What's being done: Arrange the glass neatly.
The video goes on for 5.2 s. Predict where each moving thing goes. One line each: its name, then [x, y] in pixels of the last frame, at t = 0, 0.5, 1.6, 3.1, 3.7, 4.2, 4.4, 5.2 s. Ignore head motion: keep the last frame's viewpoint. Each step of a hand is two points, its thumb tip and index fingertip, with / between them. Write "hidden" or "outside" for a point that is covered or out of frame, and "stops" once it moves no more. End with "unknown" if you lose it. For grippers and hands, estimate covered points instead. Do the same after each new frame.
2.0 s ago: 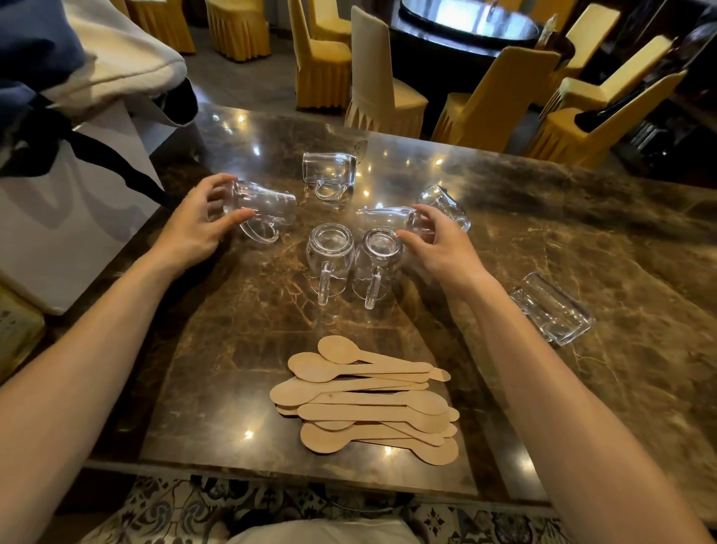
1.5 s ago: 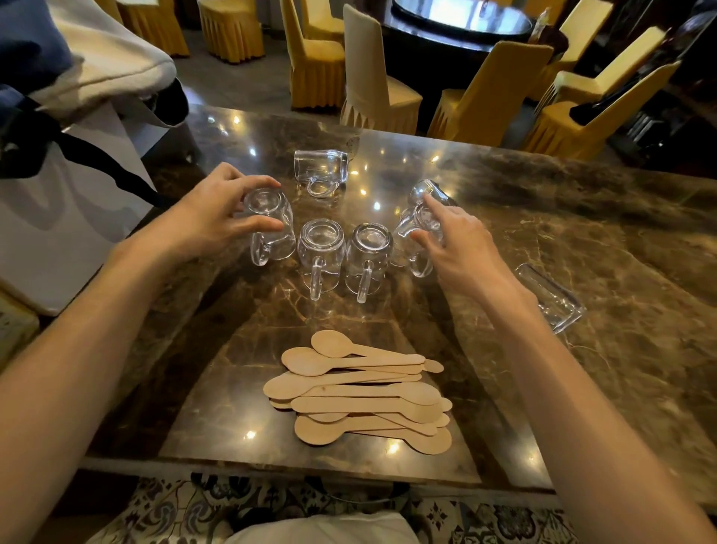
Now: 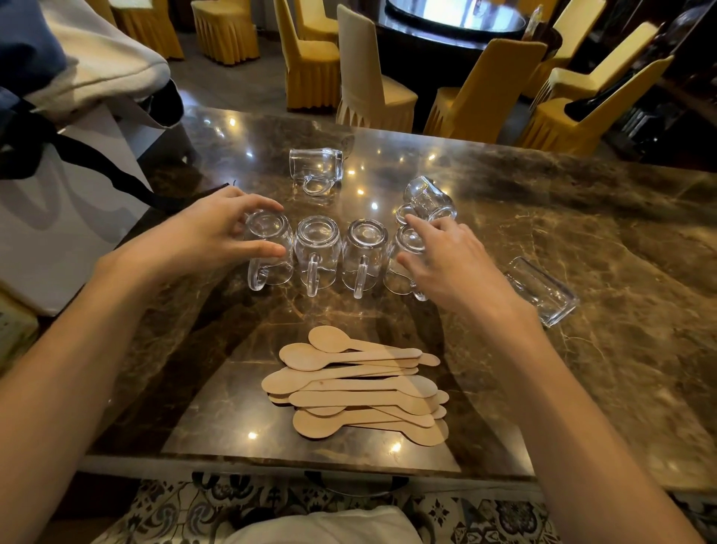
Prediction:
clear glass mug with handle: [316, 168] [316, 168] [320, 167] [457, 213] [457, 253] [451, 264] stops
clear glass mug with handle: [427, 201] [427, 201] [433, 191] [500, 241] [501, 261] stops
left hand: [286, 252]/[290, 206] [303, 184]/[299, 160] [340, 183]/[338, 163] [492, 213]/[478, 172] [495, 258]/[481, 216] [484, 270]/[476, 229] [482, 269]/[476, 229] [442, 356]/[446, 322]
right hand: [397, 249]/[409, 207] [426, 193]/[443, 180] [416, 211]/[450, 194] [483, 243]/[490, 197] [488, 260]/[492, 215] [490, 266]/[494, 219] [490, 266]/[495, 220] [545, 297]/[582, 270]

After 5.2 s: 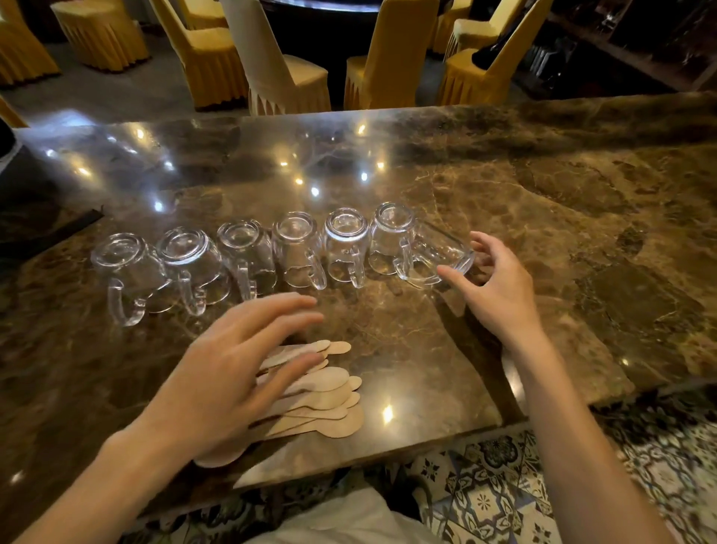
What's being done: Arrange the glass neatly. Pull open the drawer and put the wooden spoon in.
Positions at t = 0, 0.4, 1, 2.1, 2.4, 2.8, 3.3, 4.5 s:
clear glass mug with handle: [439, 254] [436, 260] [468, 248] [443, 255] [441, 254] [438, 247] [441, 241] [423, 271]
left hand: [317, 366]/[324, 326] [344, 486]/[365, 461] [336, 493]/[360, 465] [342, 490]/[365, 462] [341, 494]/[365, 464] [340, 498]/[365, 470] [331, 476]/[355, 456] [201, 434]/[166, 363]
right hand: [436, 268]/[466, 231] [427, 273]/[460, 238] [462, 256]/[489, 212] [430, 263]/[431, 211] [425, 262]/[427, 208] [421, 255]/[422, 202] [425, 252]/[437, 191] [328, 495]/[307, 491]

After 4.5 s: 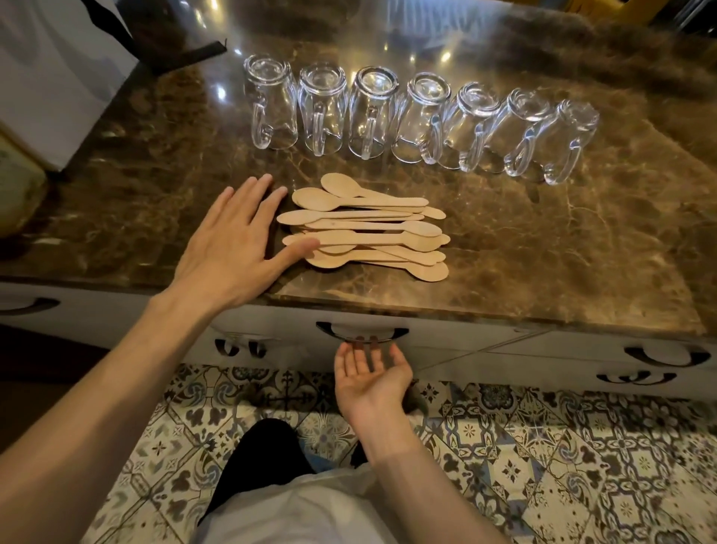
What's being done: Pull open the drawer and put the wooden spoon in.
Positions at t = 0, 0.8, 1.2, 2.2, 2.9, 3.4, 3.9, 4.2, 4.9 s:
white drawer with black handle: [364, 333] [353, 343] [358, 355] [351, 407] [343, 436] [339, 442] [335, 449] [332, 454] [332, 454]
left hand: [314, 239]/[281, 181] [313, 271]/[269, 190] [317, 266]/[272, 184] [318, 269]/[276, 187] [315, 265]/[273, 183] [310, 272]/[269, 189] [313, 277]/[273, 193] [314, 273]/[275, 190] [315, 285]/[274, 189]
right hand: [383, 337]/[362, 332] [386, 338]/[369, 349] [392, 361]/[374, 376] [387, 466]/[370, 474] [384, 508]/[369, 534] unknown

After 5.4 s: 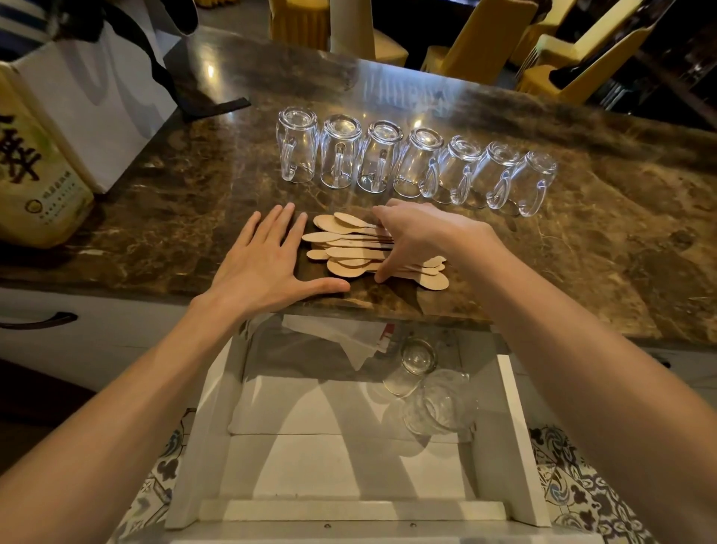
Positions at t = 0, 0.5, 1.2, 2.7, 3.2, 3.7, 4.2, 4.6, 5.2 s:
bunch of wooden spoons: [373, 249] [368, 255] [364, 212] [411, 196] [369, 272] [352, 422] [390, 471] [417, 473] [425, 473]
left hand: [343, 282]/[303, 207] [344, 283]/[304, 207] [342, 284]/[302, 208] [344, 282]/[305, 205] [335, 254]/[304, 198] [335, 261]/[302, 202] [338, 266]/[304, 204] [336, 268]/[302, 207] [340, 275]/[306, 213]
right hand: [369, 278]/[370, 222] [363, 274]/[367, 237] [369, 235]/[376, 215] [369, 213]/[377, 231] [349, 310]/[359, 298] [349, 449]/[360, 436] [404, 483]/[398, 470] [439, 476]/[437, 460] [473, 484]/[460, 469]

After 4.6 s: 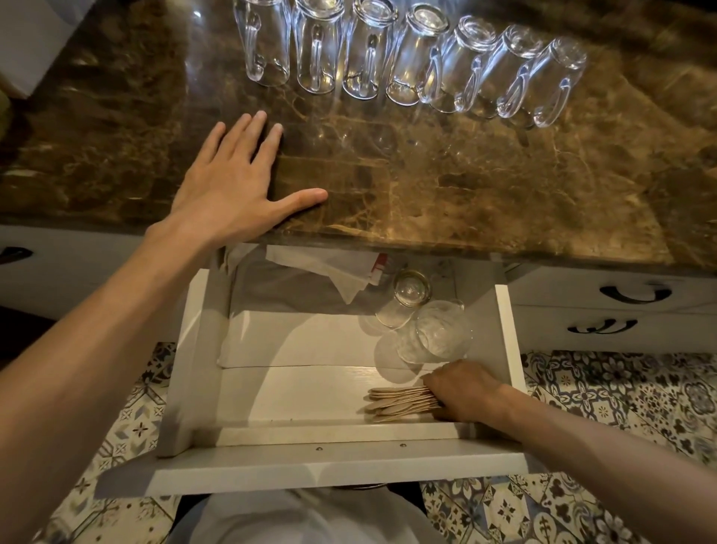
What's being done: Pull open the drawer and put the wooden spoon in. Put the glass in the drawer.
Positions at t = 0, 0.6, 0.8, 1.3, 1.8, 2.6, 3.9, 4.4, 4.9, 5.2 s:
clear glass mug with handle: [264, 35] [264, 35] [264, 35] [264, 35] [264, 35] [264, 11] outside [255, 109] [241, 275] [247, 296]
clear glass mug with handle: [318, 42] [318, 42] [318, 42] [318, 42] [318, 42] [322, 20] [351, 3] [342, 115] [317, 273] [307, 303]
bunch of wooden spoons: [408, 402] [414, 404] [420, 392] stops
left hand: [321, 190]/[280, 116] [326, 198]/[285, 125] [329, 201]/[288, 127] [328, 196]/[290, 132] [253, 84]/[242, 67] [279, 46]/[268, 33] [283, 83]/[278, 48] [264, 206]/[265, 166] [252, 358]/[251, 325] [257, 362]/[256, 343]
right hand: [429, 401]/[428, 387] [461, 407]/[450, 394] [458, 411]/[456, 407] [366, 237]/[362, 229] [328, 65]/[339, 69] [313, 47]/[308, 67] [341, 66]/[335, 91] [347, 191]/[334, 194] [321, 341]/[313, 335] [309, 351]/[307, 347]

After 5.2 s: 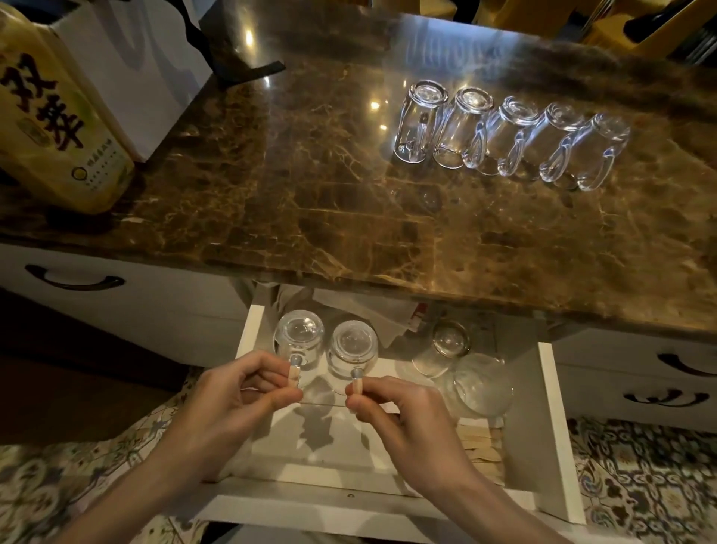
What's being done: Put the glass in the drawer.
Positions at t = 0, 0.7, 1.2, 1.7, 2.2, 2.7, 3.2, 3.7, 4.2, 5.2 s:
clear glass mug with handle: [299, 339] [318, 325] [300, 307] [299, 311] [308, 312] stops
clear glass mug with handle: [352, 349] [358, 334] [334, 318] [333, 320] [339, 321] stops
clear glass mug with handle: [421, 121] [421, 121] [421, 121] [421, 121] [421, 121] [421, 121] [421, 121] [441, 104] [442, 110] [431, 101]
left hand: [302, 401]/[302, 382] [326, 353]/[319, 347] [313, 323]/[305, 325] [304, 330]/[301, 329] [335, 335]/[325, 323] [392, 219]/[397, 226] [411, 133]/[407, 118] [429, 129]/[416, 124] [435, 143]/[422, 128] [413, 157]/[401, 132]
right hand: [349, 394]/[347, 390] [349, 358]/[345, 363] [332, 342]/[329, 345] [325, 345]/[327, 350] [336, 363]/[350, 355] [402, 234]/[399, 239] [469, 140]/[481, 123] [471, 137]/[471, 137] [460, 144]/[460, 145] [450, 151]/[450, 142]

